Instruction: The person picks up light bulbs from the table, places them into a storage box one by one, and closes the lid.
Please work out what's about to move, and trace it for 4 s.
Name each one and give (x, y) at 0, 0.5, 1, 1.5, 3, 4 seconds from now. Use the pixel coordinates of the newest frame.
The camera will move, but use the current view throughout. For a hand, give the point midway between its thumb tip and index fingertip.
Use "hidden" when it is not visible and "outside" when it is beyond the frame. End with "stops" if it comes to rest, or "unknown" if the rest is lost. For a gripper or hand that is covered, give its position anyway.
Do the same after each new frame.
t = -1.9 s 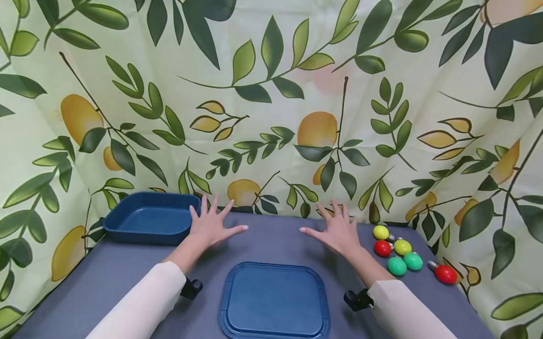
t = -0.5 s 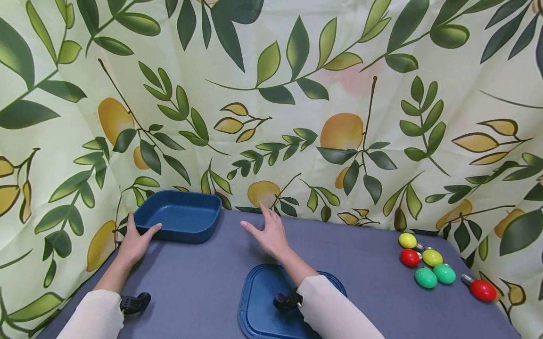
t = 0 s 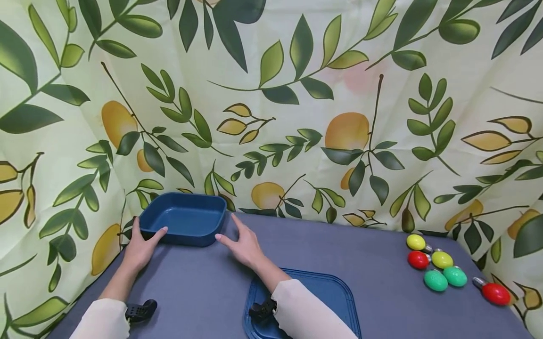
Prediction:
blue storage box: (182, 218) (193, 219) (203, 221) (215, 221) (260, 225) (302, 230)
left hand: (149, 223) (159, 224) (171, 226) (185, 225) (233, 225) (277, 235)
right hand: (226, 225) (222, 224) (237, 224) (251, 225) (298, 229) (346, 237)

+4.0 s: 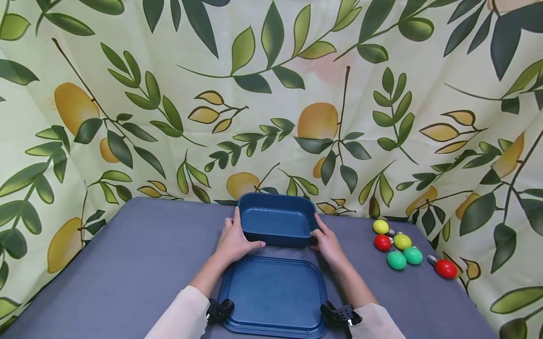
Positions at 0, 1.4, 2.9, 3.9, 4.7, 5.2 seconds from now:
right hand: (318, 224) (315, 238) (315, 230) (317, 229) (374, 227) (394, 240)

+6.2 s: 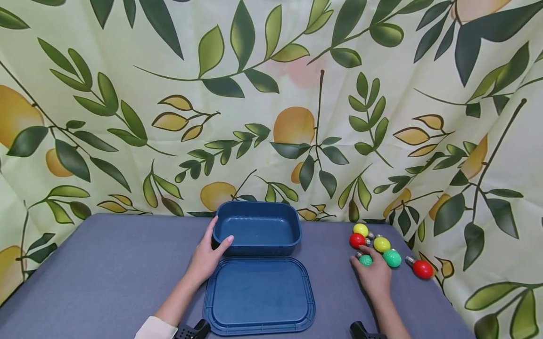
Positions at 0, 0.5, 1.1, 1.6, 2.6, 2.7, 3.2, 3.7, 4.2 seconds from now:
green light bulb: (366, 260) (357, 260) (356, 260) (348, 250) (300, 225) (297, 224) (293, 230) stops
right hand: (362, 255) (352, 257) (349, 254) (339, 243) (293, 215) (290, 213) (290, 218) (292, 220) (294, 223)

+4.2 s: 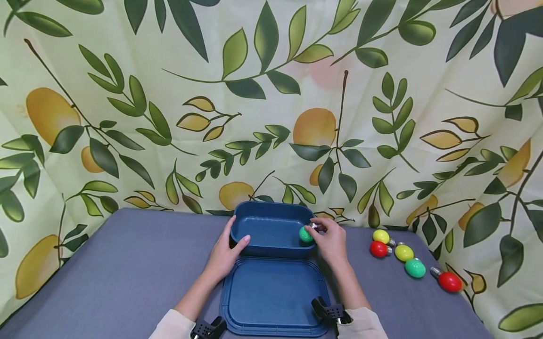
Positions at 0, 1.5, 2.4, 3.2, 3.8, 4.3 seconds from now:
right hand: (311, 226) (307, 232) (308, 230) (334, 225) (360, 228) (376, 231)

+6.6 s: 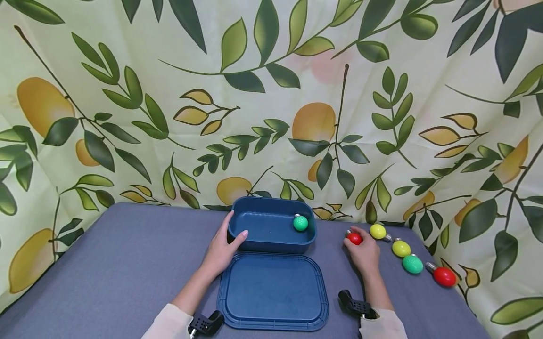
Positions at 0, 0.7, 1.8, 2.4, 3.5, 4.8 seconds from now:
red light bulb: (355, 238) (351, 240) (352, 240) (343, 237) (319, 227) (303, 233)
right hand: (355, 235) (351, 236) (348, 233) (345, 224) (323, 215) (308, 226)

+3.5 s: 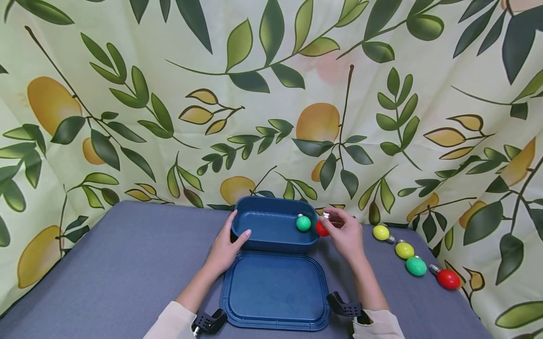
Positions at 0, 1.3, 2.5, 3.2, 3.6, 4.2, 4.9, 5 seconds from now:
red light bulb: (322, 227) (306, 233) (304, 236) stops
right hand: (326, 216) (311, 226) (308, 230) (309, 229) (313, 225) (334, 225) (391, 241) (398, 243)

